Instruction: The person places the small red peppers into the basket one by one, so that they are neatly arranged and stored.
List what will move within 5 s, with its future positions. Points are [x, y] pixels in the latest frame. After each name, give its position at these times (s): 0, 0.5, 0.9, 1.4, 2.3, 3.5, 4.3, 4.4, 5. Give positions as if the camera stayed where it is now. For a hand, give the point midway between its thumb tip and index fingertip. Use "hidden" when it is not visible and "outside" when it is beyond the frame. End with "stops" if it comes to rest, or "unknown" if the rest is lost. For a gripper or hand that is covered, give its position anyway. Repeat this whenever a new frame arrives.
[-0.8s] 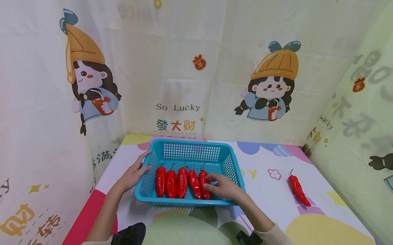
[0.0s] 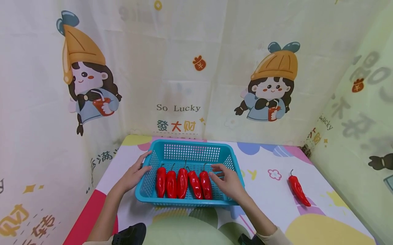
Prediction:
right hand: [210, 173] [221, 165] [235, 161] [249, 160] [270, 164] [288, 174] [293, 183] [293, 183] [295, 187]

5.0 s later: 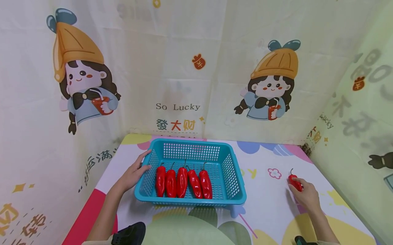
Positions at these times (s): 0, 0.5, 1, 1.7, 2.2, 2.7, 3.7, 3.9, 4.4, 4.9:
small red pepper: [298, 186] [298, 186] [298, 186] [294, 181] [284, 173] [274, 168] [255, 164] [250, 163] [240, 162] [232, 163]
right hand: [295, 185] [295, 186] [295, 185] [291, 180] [282, 172] [272, 167] [252, 165] [248, 164] [237, 163] [229, 163]

